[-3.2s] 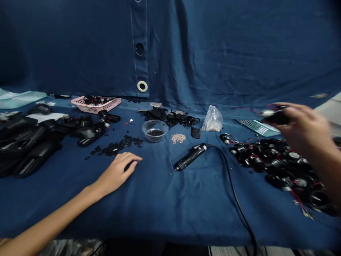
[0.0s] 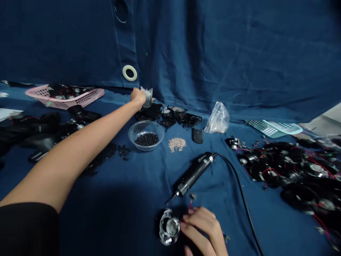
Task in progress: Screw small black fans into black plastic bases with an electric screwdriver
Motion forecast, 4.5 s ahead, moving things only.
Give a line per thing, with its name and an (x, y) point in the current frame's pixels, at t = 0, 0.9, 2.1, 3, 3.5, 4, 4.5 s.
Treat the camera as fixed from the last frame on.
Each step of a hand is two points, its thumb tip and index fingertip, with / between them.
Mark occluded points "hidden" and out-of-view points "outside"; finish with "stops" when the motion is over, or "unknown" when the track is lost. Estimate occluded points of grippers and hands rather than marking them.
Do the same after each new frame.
oblong black plastic base: (147, 97) (147, 250) (154, 240) (154, 240) (154, 241) (154, 242) (153, 244)
left hand: (145, 88)/(144, 90) outside/(144, 249) outside/(155, 236) outside/(155, 237) outside/(156, 240) outside/(155, 238) outside/(156, 239)

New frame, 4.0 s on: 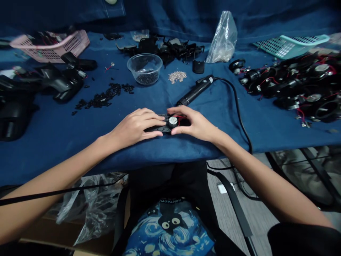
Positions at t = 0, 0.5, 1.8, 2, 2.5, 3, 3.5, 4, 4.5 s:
small round black fan with silver hub and red wires: (173, 122) (173, 121) (137, 120) (141, 120) (139, 122) (140, 124) (138, 123) (143, 121) (156, 123)
oblong black plastic base: (165, 124) (165, 124) (150, 122) (153, 122) (151, 123) (151, 125) (138, 141) (135, 128) (143, 127)
left hand: (161, 134)/(166, 124) (161, 134)/(166, 124) (147, 130)/(148, 110) (151, 131)/(151, 110) (144, 136)/(144, 114) (144, 137)/(145, 117) (142, 140)/(134, 124) (134, 140)/(131, 119) (135, 136)/(142, 125)
right hand: (171, 135)/(168, 112) (169, 129)/(168, 112) (172, 109)/(163, 99) (157, 132)/(149, 114) (155, 135)/(146, 120) (154, 136)/(148, 121) (151, 132)/(142, 133) (141, 127)/(137, 119) (157, 127)/(155, 116)

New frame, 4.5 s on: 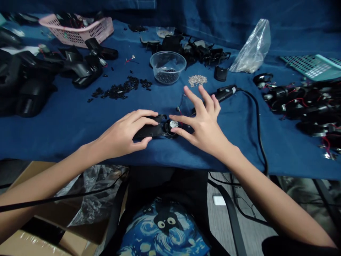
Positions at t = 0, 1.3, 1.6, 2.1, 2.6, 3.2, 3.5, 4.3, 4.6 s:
small round black fan with silver hub and red wires: (173, 126) (174, 126) (173, 126) (174, 126) (170, 123) (162, 123) stops
oblong black plastic base: (159, 128) (163, 128) (164, 128) (164, 128) (171, 141) (177, 124) stops
black corded electric screwdriver: (218, 98) (218, 98) (218, 98) (218, 98) (218, 98) (218, 98) (216, 99) (275, 63) (243, 71)
left hand: (149, 136)/(158, 125) (154, 136)/(164, 130) (154, 136)/(165, 130) (159, 130)/(167, 127) (170, 126)/(170, 122) (171, 135)/(171, 109) (169, 136)/(169, 117) (174, 69)/(169, 67) (168, 74)/(169, 74)
right hand: (174, 131)/(172, 119) (168, 143)/(166, 118) (170, 139)/(166, 116) (168, 141)/(167, 118) (205, 112)/(197, 100) (196, 115)/(185, 105) (209, 97)/(216, 92) (286, 42)/(268, 59) (260, 44)/(251, 59)

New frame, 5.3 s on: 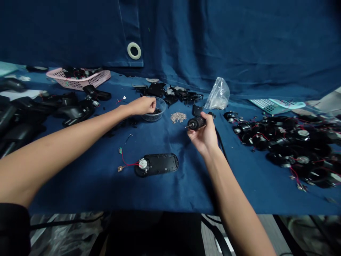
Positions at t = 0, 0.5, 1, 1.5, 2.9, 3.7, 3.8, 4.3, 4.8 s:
black corded electric screwdriver: (199, 122) (199, 123) (196, 124) (193, 124) (189, 126) (184, 126) stops
tiny black screw: hidden (156, 106) (150, 115) (156, 125) (158, 126) (164, 135) (163, 135) (162, 133) (162, 131)
left hand: (153, 110)/(154, 109) (156, 107)/(154, 106) (152, 117)/(144, 116) (155, 128)/(153, 129) (155, 126)/(156, 126) (162, 136)/(163, 136) (163, 136)/(163, 136) (161, 136)/(160, 135) (160, 135)/(161, 131)
right hand: (202, 111)/(200, 119) (201, 112)/(198, 119) (196, 114)/(194, 121) (192, 116)/(190, 123) (188, 118)/(187, 126) (183, 117)/(179, 126) (183, 117)/(179, 127) (183, 117)/(177, 128) (185, 116)/(179, 126)

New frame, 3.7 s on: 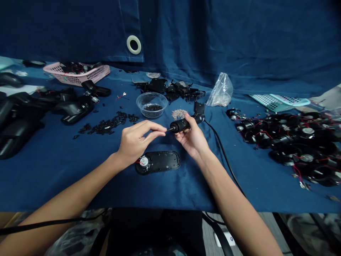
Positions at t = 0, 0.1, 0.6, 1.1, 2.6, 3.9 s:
small round black fan with silver hub and red wires: (143, 162) (143, 162) (143, 162) (143, 162) (162, 150) (162, 150)
oblong black plastic base: (158, 162) (158, 162) (158, 162) (158, 162) (175, 152) (174, 152)
black corded electric screwdriver: (186, 123) (187, 123) (186, 123) (188, 123) (247, 99) (208, 94)
tiny black screw: (166, 132) (166, 132) (164, 130) (164, 128) (187, 132) hidden
left hand: (164, 132)/(166, 133) (165, 133)/(165, 133) (163, 133)/(162, 132) (161, 132)/(163, 127) (169, 161)/(171, 143) (169, 162)/(170, 143)
right hand: (185, 114)/(181, 123) (185, 113)/(181, 124) (185, 114)/(179, 125) (188, 113)/(182, 123) (259, 89)/(236, 95) (184, 103)/(189, 101)

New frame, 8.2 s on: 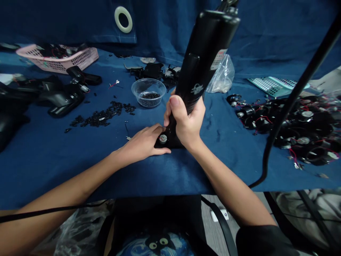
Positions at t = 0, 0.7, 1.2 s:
black corded electric screwdriver: (196, 77) (196, 77) (203, 78)

